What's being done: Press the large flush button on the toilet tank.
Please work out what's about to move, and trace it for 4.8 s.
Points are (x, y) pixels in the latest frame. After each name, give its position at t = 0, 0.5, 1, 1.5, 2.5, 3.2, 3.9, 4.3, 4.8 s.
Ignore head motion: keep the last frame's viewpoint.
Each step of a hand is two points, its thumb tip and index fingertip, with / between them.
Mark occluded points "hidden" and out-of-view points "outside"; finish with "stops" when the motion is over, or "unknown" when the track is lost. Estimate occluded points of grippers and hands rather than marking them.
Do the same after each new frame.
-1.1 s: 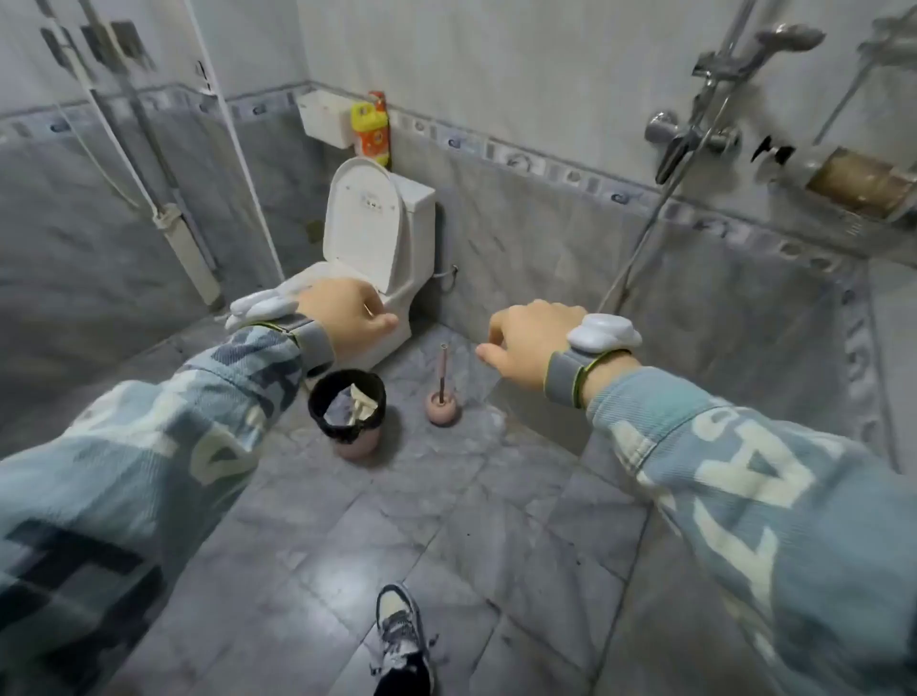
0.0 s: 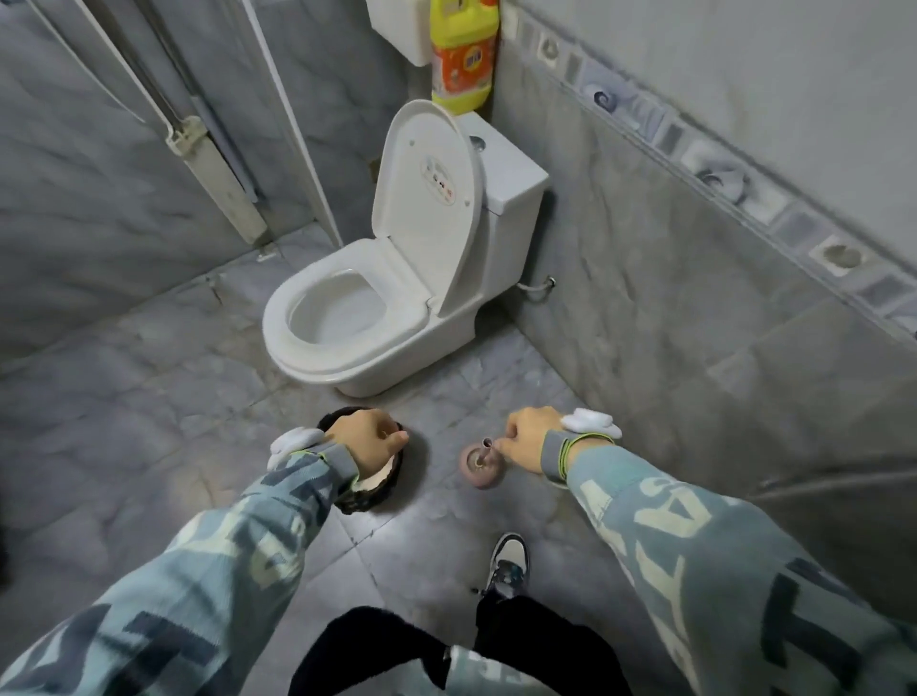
left hand: (405, 431)/(396, 435) (417, 337)/(411, 347) (424, 301)/(421, 313) (452, 291)/(447, 303) stops
right hand: (496, 442)/(513, 443) (509, 306)/(523, 313) (500, 163)/(498, 159) (485, 158)/(475, 150) stops

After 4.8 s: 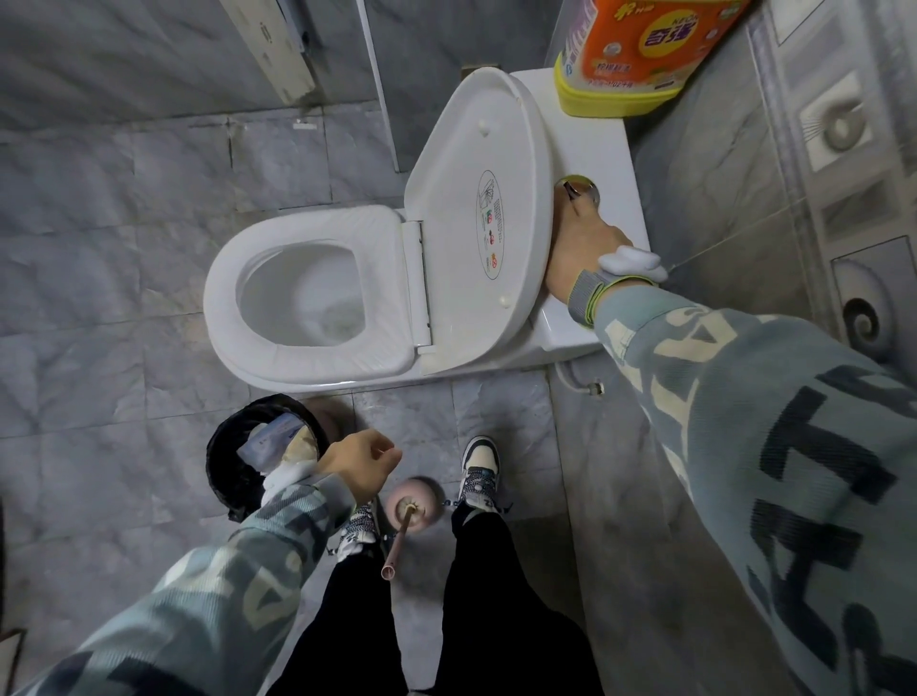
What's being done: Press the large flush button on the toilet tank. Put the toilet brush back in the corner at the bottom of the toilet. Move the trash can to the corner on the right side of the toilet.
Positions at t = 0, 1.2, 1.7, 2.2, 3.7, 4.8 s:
pink toilet brush with holder: (410, 512) (400, 511) (464, 445) (521, 387) (529, 363) (529, 363)
trash can with black liner: (266, 453) (266, 453) (266, 453) (266, 453) (268, 454) (510, 452)
left hand: (398, 442)/(391, 443) (308, 544)/(308, 547) (351, 545)/(350, 546) (377, 529)/(375, 530) (283, 503)/(284, 502) (354, 500)/(353, 502)
right hand: (572, 246)/(568, 204) (380, 544)/(399, 544) unknown

